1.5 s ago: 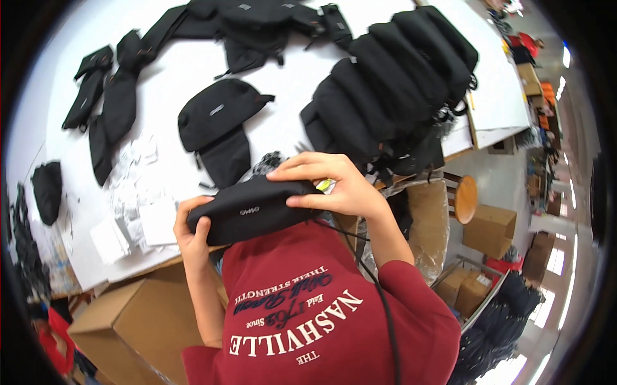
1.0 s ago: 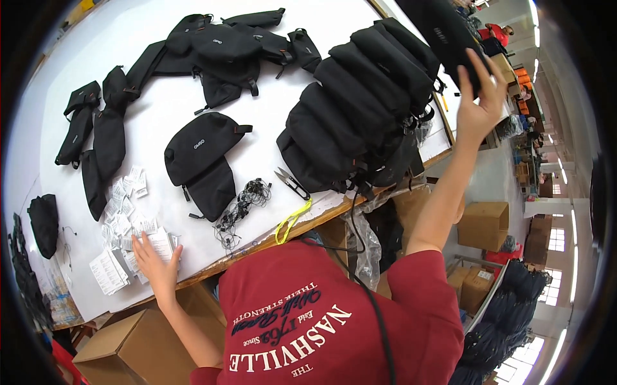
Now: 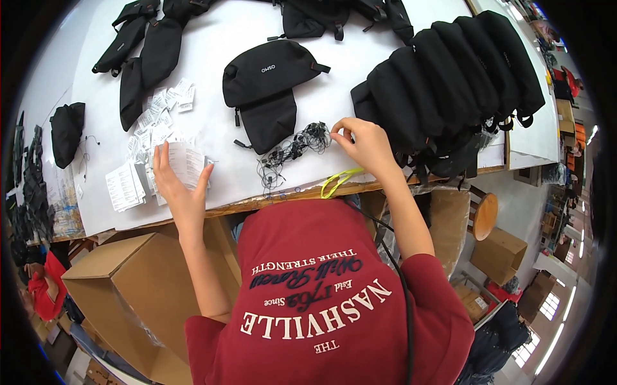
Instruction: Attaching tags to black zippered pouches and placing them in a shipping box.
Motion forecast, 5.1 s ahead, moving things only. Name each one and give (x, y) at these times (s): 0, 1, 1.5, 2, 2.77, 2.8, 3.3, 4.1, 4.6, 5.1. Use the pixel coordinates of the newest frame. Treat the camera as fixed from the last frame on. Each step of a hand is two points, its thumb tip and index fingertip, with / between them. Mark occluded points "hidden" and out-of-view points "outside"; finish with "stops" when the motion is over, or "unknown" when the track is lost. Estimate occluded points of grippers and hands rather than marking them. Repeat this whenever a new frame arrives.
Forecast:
black zippered pouch: (269, 71) (269, 71) (269, 71) (269, 71) (269, 71) (269, 71) (269, 71) (269, 71) (261, 79) (253, 121)
gray and white hang tag set: (185, 164) (257, 179) (270, 187) (274, 188) (275, 205) (275, 207) (278, 223) (293, 180) (311, 166) hidden
thin black tag string: hidden (315, 152) (285, 171) (285, 175) (287, 194) (287, 195) (290, 209) (298, 161) (326, 180) (273, 174)
left hand: (208, 164)/(165, 142) (260, 179)/(250, 166) (274, 187)/(271, 174) (276, 191)/(275, 179) (280, 207)/(275, 196) (281, 209)/(276, 198) (283, 210)/(284, 202) (290, 144)/(288, 144) (304, 100)/(307, 87) (260, 179)/(258, 172)
right hand: (335, 136)/(338, 133) (319, 160)/(322, 150) (295, 175)/(297, 170) (293, 178)/(298, 172) (295, 196)/(294, 183) (295, 199)/(293, 186) (299, 214)/(297, 206) (308, 173)/(309, 177) (322, 183)/(323, 183) (284, 175)/(286, 169)

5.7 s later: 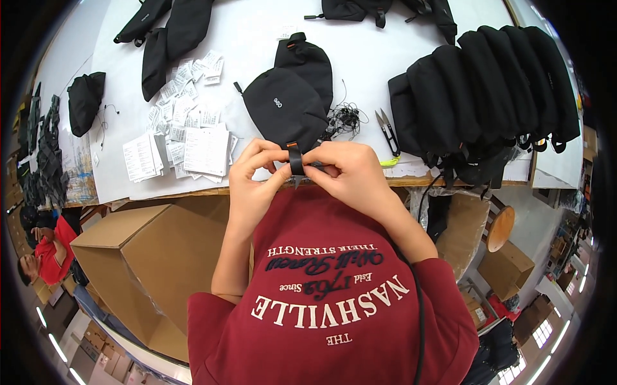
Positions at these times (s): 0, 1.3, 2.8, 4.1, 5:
black zippered pouch: (284, 108) (288, 114) (288, 116) (281, 161) (275, 196)
gray and white hang tag set: hidden (315, 186) (315, 189) (330, 205) (330, 219)
thin black tag string: hidden (322, 165) (315, 177) hidden hidden
left hand: (289, 168)/(290, 158) (314, 173)/(311, 169) (309, 183)/(306, 180) (273, 172)/(278, 161) (253, 213)/(247, 207)
right hand: (306, 169)/(308, 163) (333, 164)/(326, 152) (325, 172)/(326, 161) (308, 173)/(309, 162) (325, 208)/(310, 183)

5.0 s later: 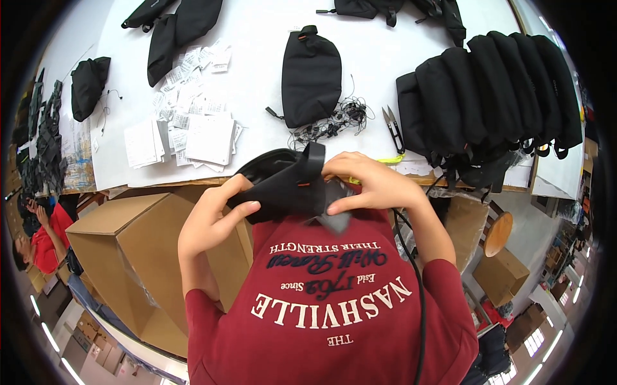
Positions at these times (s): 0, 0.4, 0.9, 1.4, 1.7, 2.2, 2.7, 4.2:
black zippered pouch: (280, 186) (276, 201) (286, 206) (287, 204) (292, 171) (298, 158) (291, 160) (274, 109)
gray and white hang tag set: (334, 212) (360, 193) (363, 91) (349, 101) (377, 87) hidden hidden hidden
thin black tag string: hidden hidden (345, 151) (344, 150) (367, 134) hidden hidden hidden
left hand: (256, 203)/(249, 197) (258, 207)/(259, 204) (280, 234)/(273, 228) (287, 239)/(278, 235) (277, 200)/(272, 186) (295, 179)/(298, 169) (231, 59)/(224, 47) (258, 108)/(265, 94)
right hand: (329, 200)/(315, 174) (358, 184)/(357, 172) (370, 91)/(362, 106) (350, 103)/(338, 121) (387, 85)/(374, 95) (322, 172)/(329, 164) (317, 185)/(333, 174) (358, 131)/(350, 125)

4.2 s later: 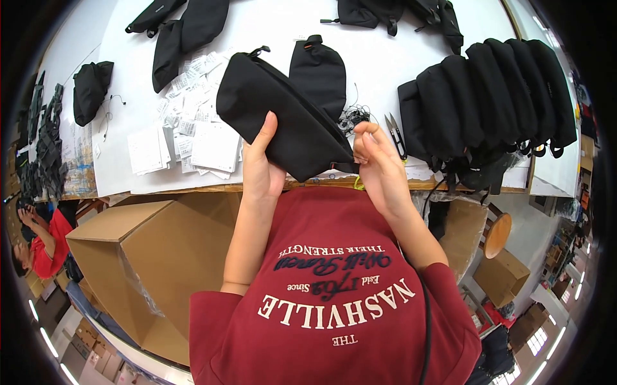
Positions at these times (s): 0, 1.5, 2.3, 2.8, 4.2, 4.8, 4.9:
black zippered pouch: (281, 117) (296, 125) (313, 177) hidden (567, 88) stops
gray and white hang tag set: hidden hidden hidden hidden (209, 145) (220, 147) (231, 143)
thin black tag string: hidden hidden hidden hidden hidden (398, 84) (422, 71)
left hand: (266, 116)/(271, 103) (260, 118)/(279, 107) (261, 174)/(267, 162) (207, 137)/(183, 119) (214, 156)/(179, 149) (222, 156)/(210, 143) (231, 154)/(218, 137)
right hand: (363, 138)/(355, 133) (328, 180)/(320, 151) (374, 182)/(362, 164) unknown

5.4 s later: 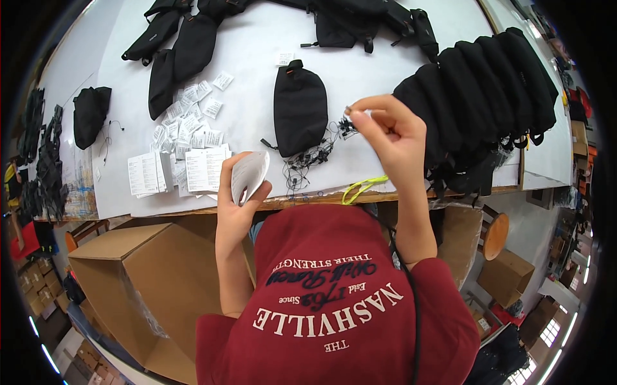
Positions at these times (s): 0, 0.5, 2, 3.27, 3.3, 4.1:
gray and white hang tag set: (250, 176) (286, 181) (298, 167) (292, 190) (292, 191) (291, 207)
thin black tag string: (348, 114) (350, 117) (323, 153) (311, 174) (311, 174) (307, 191)
left hand: (268, 185)/(255, 161) (295, 183)/(285, 179) (310, 162)/(303, 156) (300, 186)/(297, 173) (300, 186)/(297, 173) (285, 184)/(299, 191)
right hand: (354, 111)/(352, 111) (359, 117)/(359, 114) (326, 157)/(333, 156) (316, 182)/(318, 166) (315, 182)/(318, 167) (316, 195)/(319, 186)

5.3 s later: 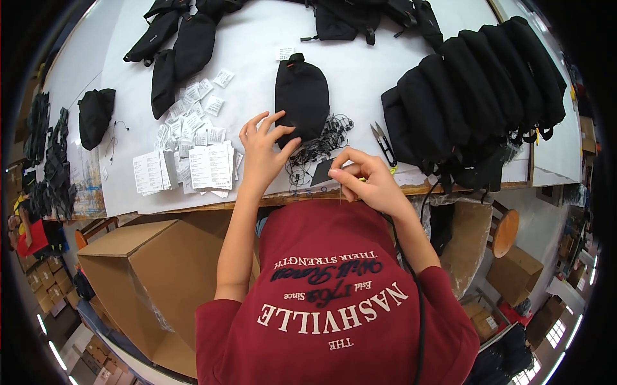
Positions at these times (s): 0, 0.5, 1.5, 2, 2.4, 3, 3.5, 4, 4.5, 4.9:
black zippered pouch: (302, 102) (260, 107) (275, 134) (287, 141) (291, 136) (285, 142) (286, 143) (287, 142) (287, 144) (279, 147)
gray and white hang tag set: (324, 172) (326, 185) (307, 172) (309, 179) (311, 185) (314, 195) (321, 202) (322, 204) (320, 209) (340, 214)
thin black tag string: (336, 186) (324, 194) (305, 169) (302, 166) (300, 164) (317, 182) (320, 180) (323, 180) (318, 193) hidden
left hand: (295, 142)/(290, 126) (196, 106)/(199, 103) (282, 156)/(272, 162) (296, 180)/(295, 170) (268, 163)/(272, 160) (304, 183)/(303, 178) (313, 185)/(310, 179) (318, 186)/(311, 180) (318, 196)/(314, 191) (337, 233)/(330, 227)
right hand: (333, 174)/(336, 176) (327, 192)/(331, 194) (314, 174)/(317, 171) (312, 179)/(312, 174) (329, 167)/(326, 158) (327, 188)/(327, 159) (327, 179)/(329, 149) (328, 179)/(331, 156) (323, 193)/(324, 179) (291, 182)/(289, 161)

